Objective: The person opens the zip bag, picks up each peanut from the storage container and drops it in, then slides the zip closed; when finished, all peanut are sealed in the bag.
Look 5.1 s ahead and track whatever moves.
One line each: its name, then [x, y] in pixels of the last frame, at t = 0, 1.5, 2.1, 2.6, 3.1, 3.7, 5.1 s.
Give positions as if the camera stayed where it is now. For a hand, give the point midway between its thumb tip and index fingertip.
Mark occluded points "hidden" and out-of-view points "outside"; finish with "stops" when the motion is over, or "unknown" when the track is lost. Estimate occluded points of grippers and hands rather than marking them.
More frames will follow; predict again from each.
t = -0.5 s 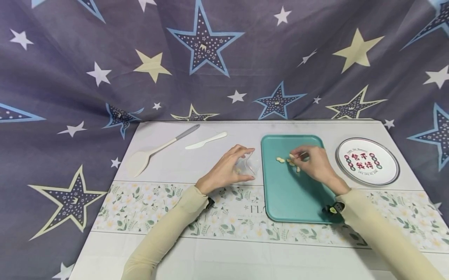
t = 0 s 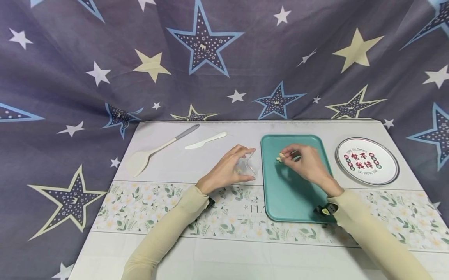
peanut in shell: hidden hidden hidden hidden [294, 161] [294, 159] [279, 159]
right hand: [276, 156] [252, 167] [269, 160] [284, 157] [292, 158] [289, 158] [277, 159]

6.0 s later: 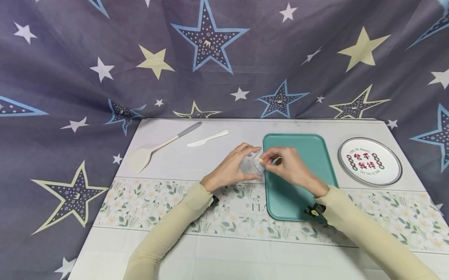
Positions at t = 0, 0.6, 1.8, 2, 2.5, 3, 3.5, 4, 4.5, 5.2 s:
peanut in shell: [300, 168] [300, 168] [300, 168] [300, 168] [300, 166] [299, 165] [300, 163] [289, 161] [273, 160] [259, 161]
right hand: [256, 161] [257, 163] [293, 160] [297, 162] [295, 163] [295, 165] [294, 163] [284, 161] [269, 161] [255, 163]

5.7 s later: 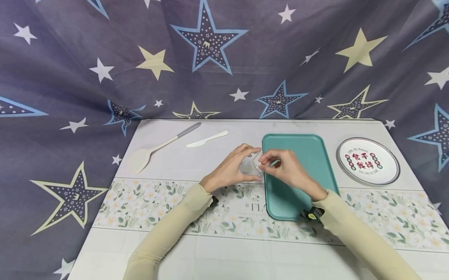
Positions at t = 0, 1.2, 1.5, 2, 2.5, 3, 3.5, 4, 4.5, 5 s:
peanut in shell: [291, 160] [291, 160] [290, 159] [290, 158] [291, 157] [286, 158] [276, 161] [268, 161] [260, 164] hidden
right hand: [255, 164] [283, 153] [285, 157] [286, 160] [286, 159] [281, 160] [271, 162] [262, 163] [256, 166] [257, 167]

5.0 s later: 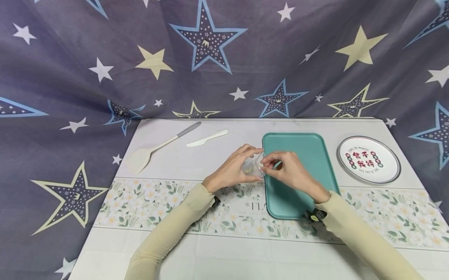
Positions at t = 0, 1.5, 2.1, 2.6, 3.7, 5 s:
right hand: [257, 166] [280, 156] [275, 157] [273, 157] [268, 160] [256, 169]

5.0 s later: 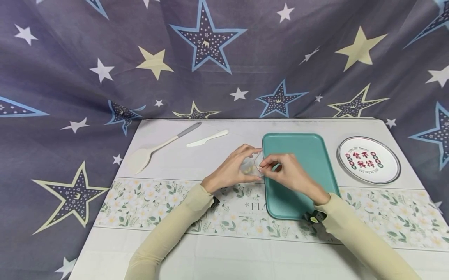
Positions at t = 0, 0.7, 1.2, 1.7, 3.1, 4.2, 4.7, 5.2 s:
clear zip bag: [250, 166] [251, 165] [251, 165] [252, 167] [248, 178] [243, 178] stops
left hand: [257, 164] [257, 164] [256, 163] [258, 164] [244, 157] [231, 154] stops
right hand: [256, 169] [264, 163] [263, 162] [258, 160] [253, 159] [235, 156] stops

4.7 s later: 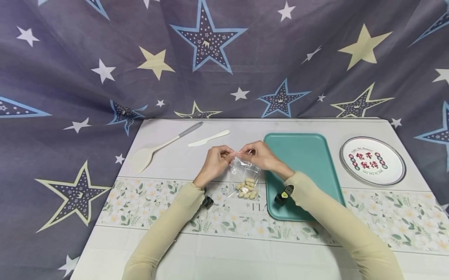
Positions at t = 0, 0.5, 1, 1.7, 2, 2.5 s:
right hand: [234, 156] [234, 156] [238, 157] [247, 157] [250, 158] [252, 155]

